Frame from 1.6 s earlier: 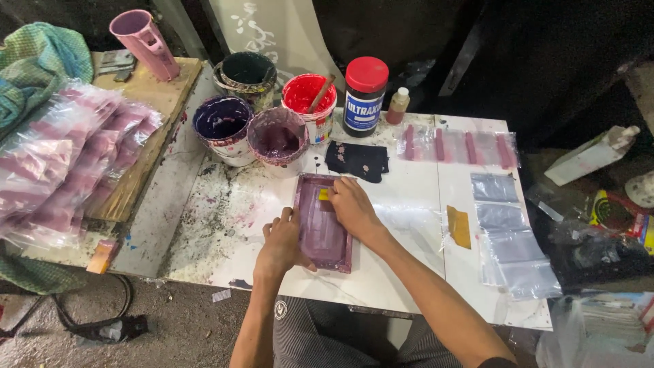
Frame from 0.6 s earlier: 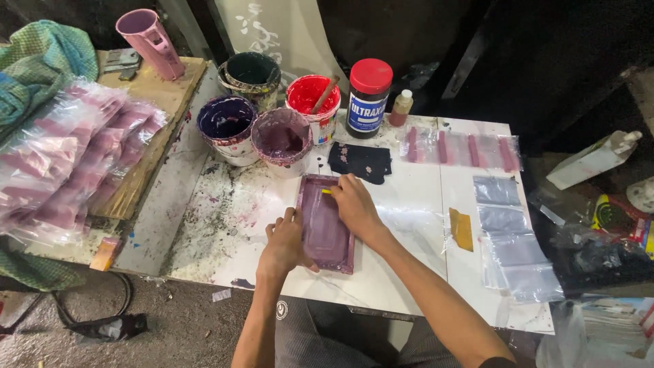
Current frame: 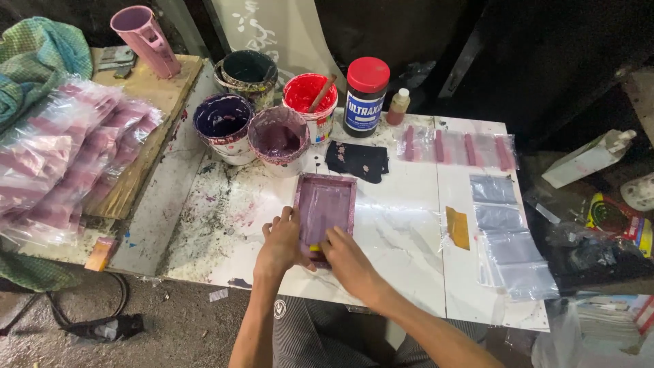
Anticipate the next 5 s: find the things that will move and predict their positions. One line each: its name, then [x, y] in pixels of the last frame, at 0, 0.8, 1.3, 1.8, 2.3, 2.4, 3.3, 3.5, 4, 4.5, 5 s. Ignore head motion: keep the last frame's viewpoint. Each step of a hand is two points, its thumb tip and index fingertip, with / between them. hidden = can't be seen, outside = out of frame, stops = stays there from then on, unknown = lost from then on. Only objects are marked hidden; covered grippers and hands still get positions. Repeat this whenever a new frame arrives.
small yellow squeegee: [317, 248] [323, 240] [320, 187] [315, 195] [313, 249] [316, 252] [326, 196] [322, 188] [323, 204] [323, 187] [315, 245]
right hand: [330, 252]/[324, 251] [332, 259]/[322, 237] [321, 189]/[323, 191] [319, 196]/[322, 196] [325, 247]/[323, 253] [328, 251]/[324, 253] [327, 198]/[331, 200] [324, 191]/[325, 192] [325, 209]/[326, 207] [328, 188]/[327, 191] [326, 256]/[323, 252]

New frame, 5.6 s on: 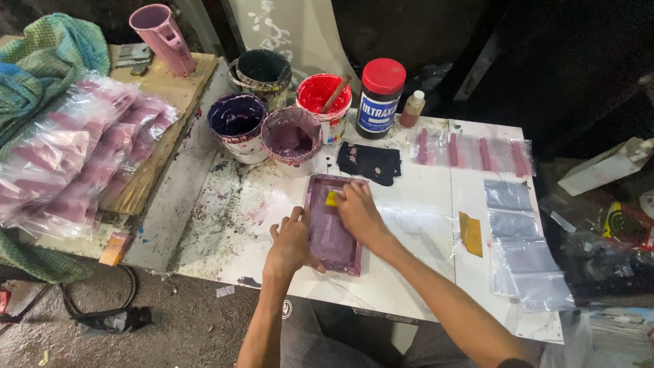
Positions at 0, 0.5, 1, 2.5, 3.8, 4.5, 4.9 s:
small yellow squeegee: [334, 198] [335, 187] [323, 250] [335, 198] [339, 180] stops
left hand: [320, 280]/[306, 211] [321, 279]/[306, 211] [321, 279]/[305, 212] [321, 282]/[307, 213] [311, 224]/[300, 205] stops
right hand: [336, 203]/[336, 202] [340, 190]/[339, 191] [335, 260]/[330, 256] [337, 200]/[339, 200] [374, 212]/[369, 207] [370, 235]/[368, 219] [370, 235]/[368, 219]

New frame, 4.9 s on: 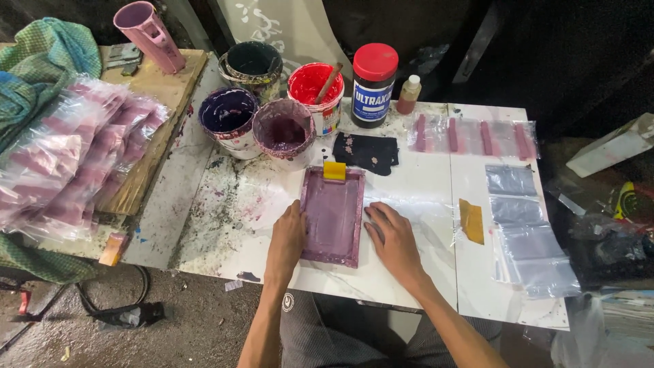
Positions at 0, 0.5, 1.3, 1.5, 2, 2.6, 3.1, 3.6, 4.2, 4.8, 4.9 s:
small purple-stained screen printing frame: [331, 216] [332, 216] [330, 216] [331, 213] [365, 212] [397, 227] [366, 218] stops
small yellow squeegee: [334, 171] [334, 171] [334, 171] [330, 167] [365, 162] [401, 178] [367, 173] stops
left hand: [302, 217]/[301, 209] [302, 217]/[302, 212] [302, 214]/[301, 210] [303, 213]/[303, 211] [338, 225]/[336, 205] [351, 240]/[361, 212] [309, 215]/[318, 205] [311, 220]/[321, 212] stops
right hand: [367, 226]/[365, 209] [366, 226]/[364, 210] [367, 225]/[365, 209] [368, 226]/[365, 210] [395, 221]/[397, 209] [420, 238]/[432, 222] [395, 222]/[402, 211] stops

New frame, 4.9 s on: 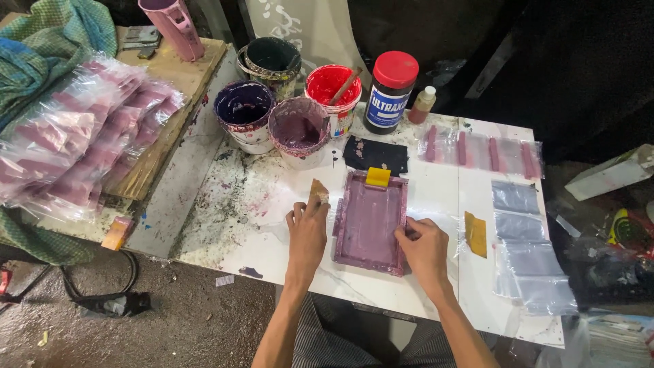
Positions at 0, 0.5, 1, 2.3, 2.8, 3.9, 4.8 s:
small yellow squeegee: [377, 178] [377, 178] [377, 178] [377, 178] [377, 178] [377, 178] [373, 192]
left hand: [318, 220]/[328, 210] [319, 219]/[328, 210] [320, 218]/[328, 210] [346, 219]/[350, 202] [348, 221]/[350, 204] [352, 272]/[346, 218] [352, 270]/[348, 220]
right hand: [399, 230]/[408, 220] [399, 231]/[407, 220] [400, 231]/[407, 220] [402, 231]/[405, 218] [402, 233]/[407, 219] [405, 195]/[401, 184] [374, 196]/[369, 196]

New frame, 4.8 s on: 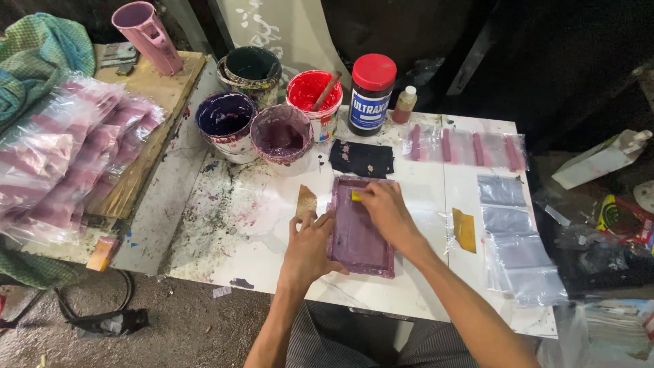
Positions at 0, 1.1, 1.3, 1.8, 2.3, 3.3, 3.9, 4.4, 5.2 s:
small yellow squeegee: [359, 195] [357, 243] [355, 245] [359, 197] [362, 212] [355, 188] [352, 248] [363, 194] [360, 204]
right hand: [360, 199]/[355, 199] [361, 256]/[358, 254] [365, 253]/[359, 252] [363, 199]/[362, 200] [371, 221]/[361, 221] [360, 192]/[356, 192] [359, 260]/[351, 247] [368, 198]/[363, 199] [363, 211]/[358, 211]

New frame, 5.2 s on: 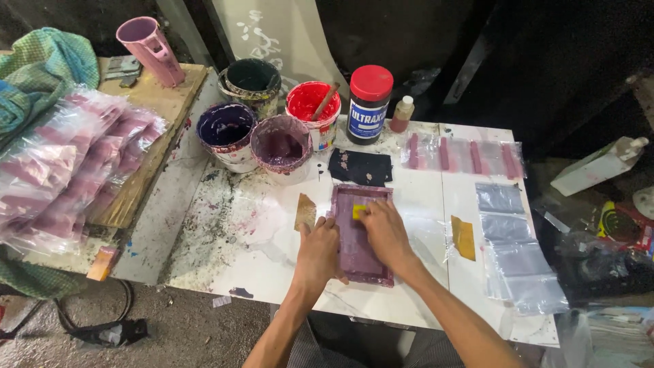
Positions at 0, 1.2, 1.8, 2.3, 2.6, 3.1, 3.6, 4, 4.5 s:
small yellow squeegee: [361, 213] [355, 263] [359, 208] [366, 224] [357, 193] [353, 251] [367, 210] [363, 227] [358, 240]
right hand: [363, 220]/[359, 219] [365, 270]/[359, 264] [361, 214]/[360, 213] [373, 232]/[365, 232] [361, 195]/[359, 200] [363, 257]/[355, 259] [374, 213]/[369, 214] [378, 237]/[364, 234] [360, 250]/[356, 250]

